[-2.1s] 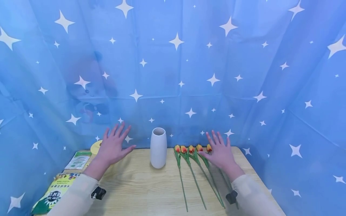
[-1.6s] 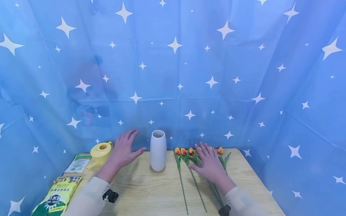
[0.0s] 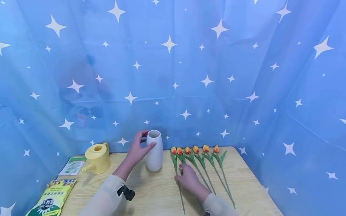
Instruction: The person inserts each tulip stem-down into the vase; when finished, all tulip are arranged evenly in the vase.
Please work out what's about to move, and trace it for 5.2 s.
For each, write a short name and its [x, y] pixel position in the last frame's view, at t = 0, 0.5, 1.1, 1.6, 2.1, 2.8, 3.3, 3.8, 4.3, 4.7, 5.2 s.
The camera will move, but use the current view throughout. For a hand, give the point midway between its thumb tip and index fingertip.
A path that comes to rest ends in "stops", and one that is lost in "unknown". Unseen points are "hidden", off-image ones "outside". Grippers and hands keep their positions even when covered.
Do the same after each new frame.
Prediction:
yellow-orange artificial tulip: [176, 166] [176, 166] [176, 166] [176, 162] [181, 156] [195, 136] [199, 124] [206, 119] [199, 113] [182, 112] [169, 114]
right hand: [182, 171] [181, 173] [183, 173] [180, 170] [182, 164] [191, 140] [196, 127] [203, 120] [195, 114] [180, 116] [169, 119]

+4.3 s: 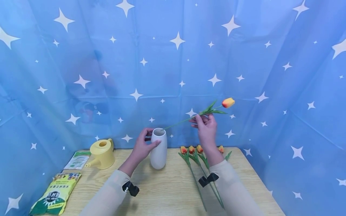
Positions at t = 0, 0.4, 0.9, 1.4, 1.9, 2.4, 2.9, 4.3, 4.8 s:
yellow-orange artificial tulip: [205, 113] [188, 111] [175, 113] [163, 117] [159, 124] [159, 127] stops
right hand: [201, 114] [186, 115] [174, 118] [166, 124] [163, 128] [166, 127] [175, 131] [195, 170] [195, 170]

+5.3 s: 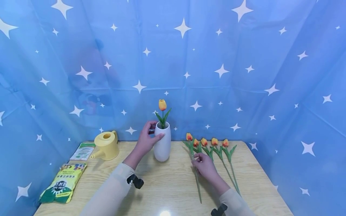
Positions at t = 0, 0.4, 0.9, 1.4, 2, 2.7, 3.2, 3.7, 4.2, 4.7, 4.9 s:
yellow-orange artificial tulip: [192, 152] [193, 151] [198, 145] [203, 134] [214, 111] [215, 98] [204, 93] [191, 94] [179, 101] [168, 115] [167, 117]
right hand: [197, 159] [197, 157] [199, 152] [201, 142] [210, 115] [210, 100] [200, 97] [189, 99] [180, 107] [172, 118] [171, 120]

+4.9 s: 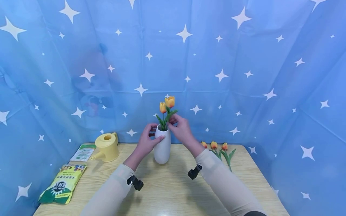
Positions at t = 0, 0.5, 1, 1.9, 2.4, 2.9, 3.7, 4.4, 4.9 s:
yellow-orange artificial tulip: [201, 155] [201, 155] [201, 155] [201, 155] [201, 155] [205, 160] [206, 155] [216, 150] [222, 143]
right hand: [172, 123] [171, 125] [178, 126] [203, 150] [207, 160] [209, 163] [208, 161] [208, 153] [211, 144]

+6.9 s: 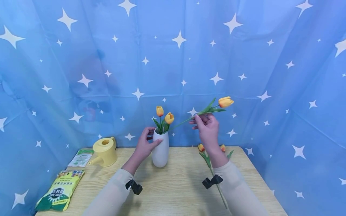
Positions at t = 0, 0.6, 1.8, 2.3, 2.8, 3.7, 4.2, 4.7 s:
yellow-orange artificial tulip: [205, 112] [188, 115] [169, 126] [161, 130] stops
right hand: [200, 115] [184, 120] [169, 130] [168, 132] [176, 135] [208, 150] [214, 160] [213, 165]

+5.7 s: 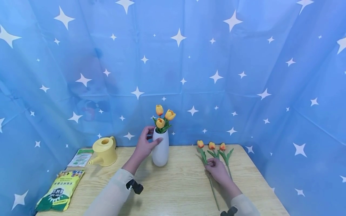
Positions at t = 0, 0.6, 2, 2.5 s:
yellow-orange artificial tulip: [205, 160] [207, 149] [211, 125] [217, 116]
right hand: [211, 164] [209, 154] [209, 129] [210, 120]

